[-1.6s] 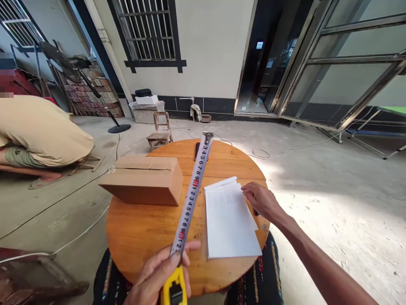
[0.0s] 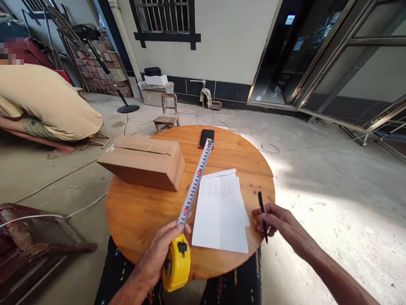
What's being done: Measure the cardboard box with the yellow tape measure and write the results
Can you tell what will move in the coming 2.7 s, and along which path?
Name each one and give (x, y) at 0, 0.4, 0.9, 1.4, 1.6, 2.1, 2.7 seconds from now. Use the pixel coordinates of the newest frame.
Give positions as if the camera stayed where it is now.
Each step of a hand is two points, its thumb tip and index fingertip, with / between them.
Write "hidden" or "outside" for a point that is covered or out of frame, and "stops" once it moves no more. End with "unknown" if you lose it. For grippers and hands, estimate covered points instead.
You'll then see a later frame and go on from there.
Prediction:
yellow tape measure: (177, 262) (172, 263) (165, 278) (203, 246) (212, 238) (207, 229) (206, 230)
black pen: (263, 217) (249, 226) (271, 212) (284, 201) (258, 199) (247, 196) (244, 199)
left hand: (184, 223)/(189, 233) (181, 223)/(185, 234) (177, 229)/(185, 240) (206, 209)/(209, 218) (213, 206)/(216, 215) (212, 204)/(217, 212) (212, 203)/(217, 213)
right hand: (264, 214)/(262, 219) (248, 220)/(253, 227) (268, 212)/(271, 220) (271, 201)/(270, 198) (251, 196)/(247, 193) (233, 193)/(232, 196) (231, 194)/(230, 198)

